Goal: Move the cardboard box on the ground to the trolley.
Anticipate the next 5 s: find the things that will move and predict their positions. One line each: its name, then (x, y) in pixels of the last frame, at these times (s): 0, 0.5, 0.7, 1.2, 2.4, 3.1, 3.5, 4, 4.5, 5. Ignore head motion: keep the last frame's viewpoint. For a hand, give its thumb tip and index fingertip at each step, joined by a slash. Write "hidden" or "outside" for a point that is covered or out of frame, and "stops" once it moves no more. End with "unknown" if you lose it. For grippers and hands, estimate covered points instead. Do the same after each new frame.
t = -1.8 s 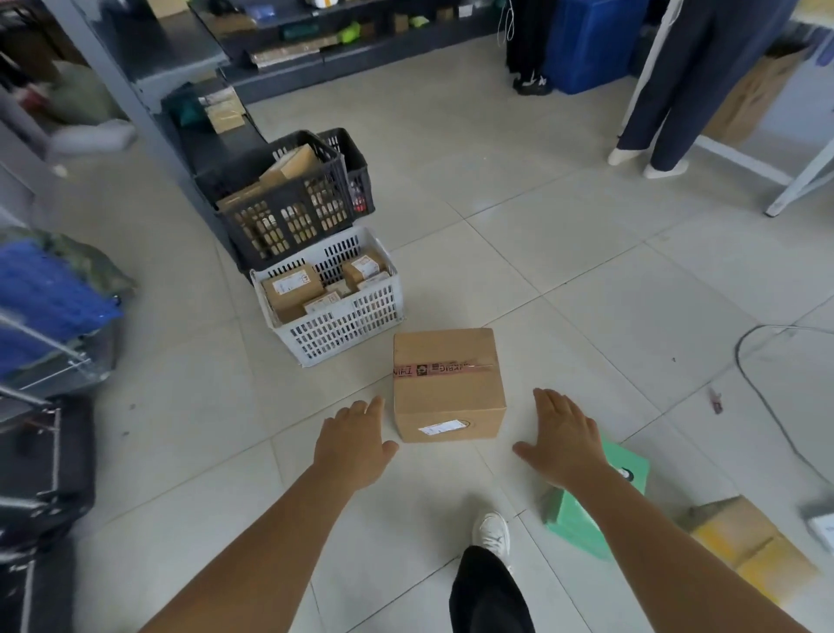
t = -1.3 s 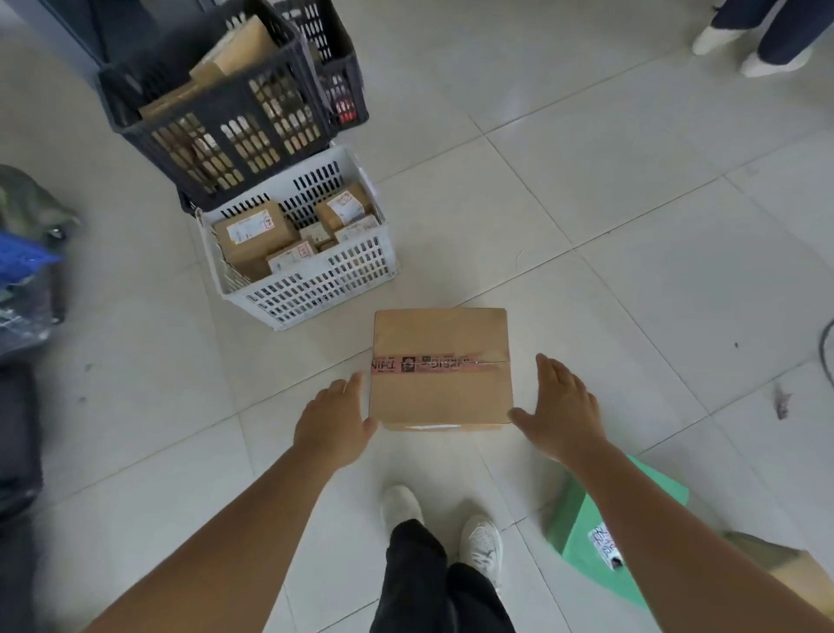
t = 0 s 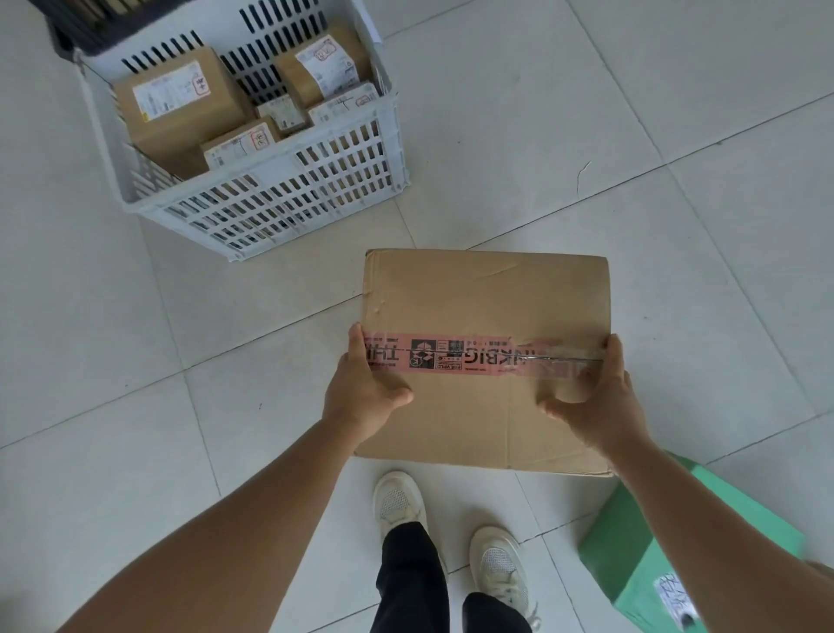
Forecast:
cardboard box with red printed tape: (485, 359) (411, 354) (92, 437) hidden hidden hidden hidden hidden hidden hidden
left hand: (418, 394)/(368, 330) (240, 524)/(116, 426) unknown
right hand: (539, 401)/(610, 335) (587, 424)/(698, 200) unknown

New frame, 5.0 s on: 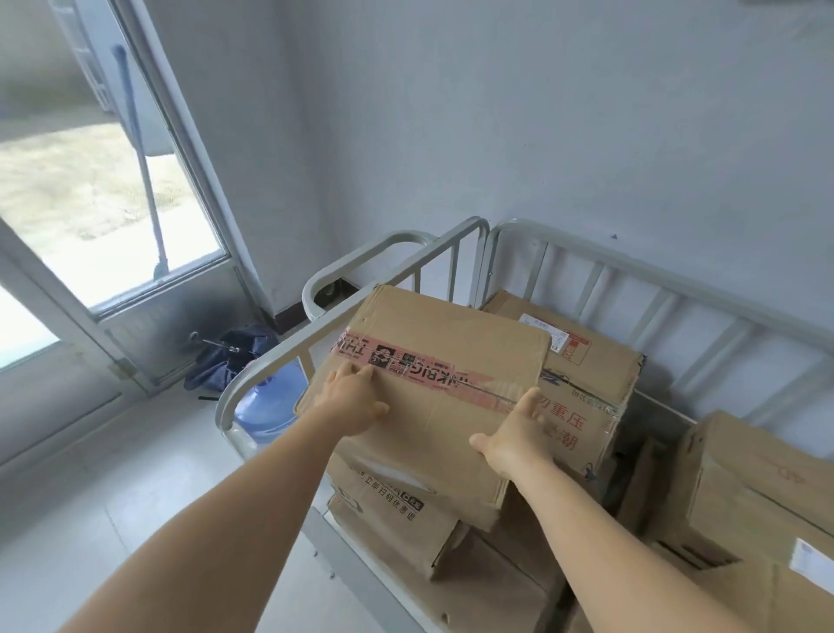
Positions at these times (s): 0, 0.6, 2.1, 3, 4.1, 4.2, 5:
cardboard box with red printed tape: (427, 398) (395, 392) (356, 372) stops
left hand: (386, 403)/(372, 367) (394, 455)/(390, 394) outside unknown
right hand: (478, 432)/(544, 382) (418, 461)/(486, 419) outside unknown

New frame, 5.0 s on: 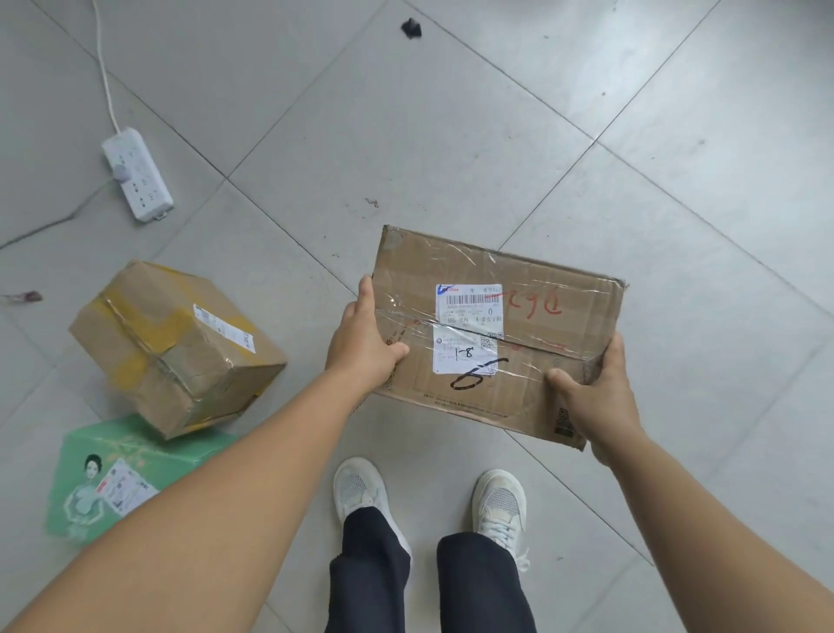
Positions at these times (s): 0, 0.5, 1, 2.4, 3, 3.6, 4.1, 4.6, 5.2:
cardboard box with white label and handwriting: (495, 335) outside hidden hidden hidden hidden hidden hidden hidden
left hand: (403, 341)/(361, 269) (476, 261)/(353, 4) unknown
right hand: (546, 372)/(591, 326) outside unknown

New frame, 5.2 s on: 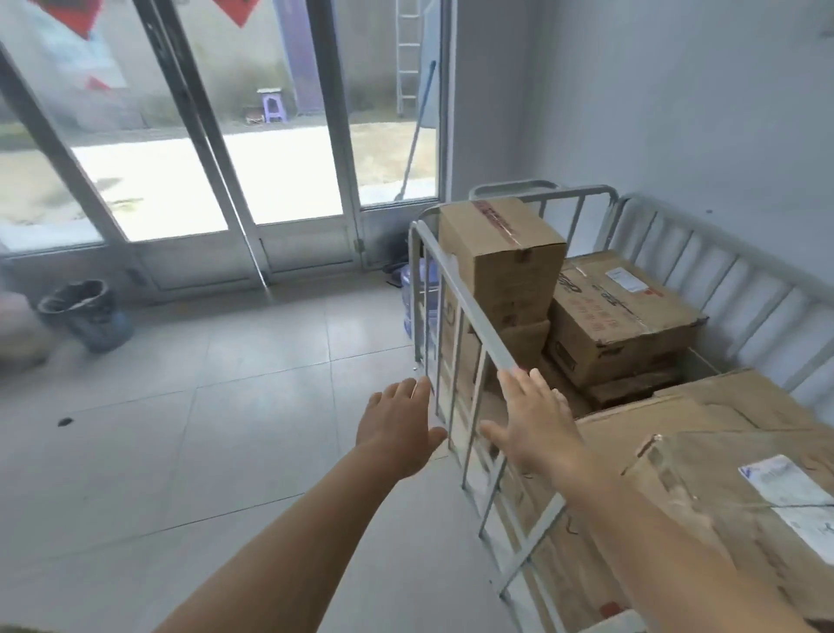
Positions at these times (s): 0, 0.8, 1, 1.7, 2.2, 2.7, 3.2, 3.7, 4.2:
left hand: (447, 419)/(427, 366) outside outside outside outside outside outside outside outside
right hand: (479, 411)/(503, 359) outside outside outside outside outside outside/(9, 623) outside outside

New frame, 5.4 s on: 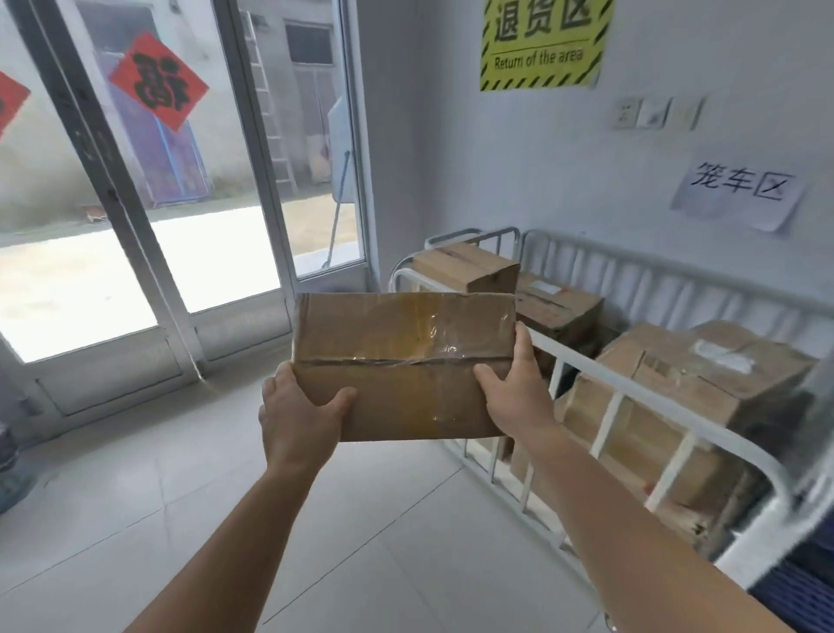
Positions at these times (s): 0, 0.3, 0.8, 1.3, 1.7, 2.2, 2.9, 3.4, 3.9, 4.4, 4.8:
cardboard box with yellow tape: (404, 365) (484, 324) (593, 271) (711, 303) (733, 325) (724, 329) stops
left hand: (349, 385)/(299, 363) (444, 328)/(399, 305) (549, 260)/(517, 243) (661, 263)/(634, 249) (699, 268)/(679, 268) (697, 265)/(677, 267) (565, 302)/(540, 279) (397, 507)/(348, 481) outside outside outside
right hand: (479, 359)/(518, 315) (565, 323)/(610, 286) (666, 265)/(713, 238) (791, 275)/(833, 265) (817, 281)/outside (806, 277)/outside (592, 301)/(596, 278) (438, 471)/(426, 422) outside outside outside

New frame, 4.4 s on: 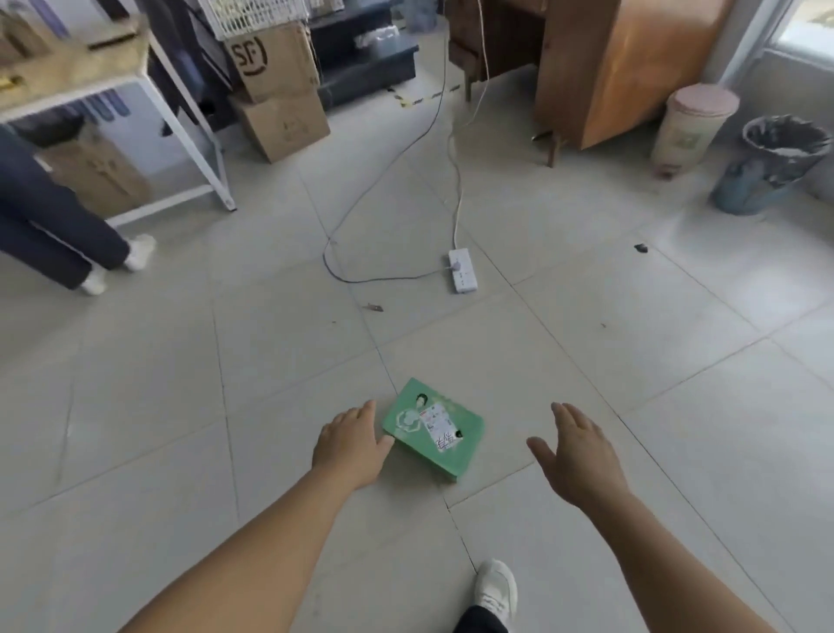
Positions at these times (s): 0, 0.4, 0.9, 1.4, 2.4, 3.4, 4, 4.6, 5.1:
green printed box: (434, 428) (434, 428) (434, 428) (440, 425) (561, 314) hidden hidden hidden hidden
left hand: (390, 429)/(367, 393) (398, 407)/(376, 382) (402, 413)/(388, 390) (408, 430)/(392, 398) (503, 326)/(476, 274) unknown
right hand: (531, 431)/(557, 396) (498, 407)/(517, 386) (461, 427)/(485, 412) (446, 449)/(486, 426) (586, 351)/(666, 323) unknown

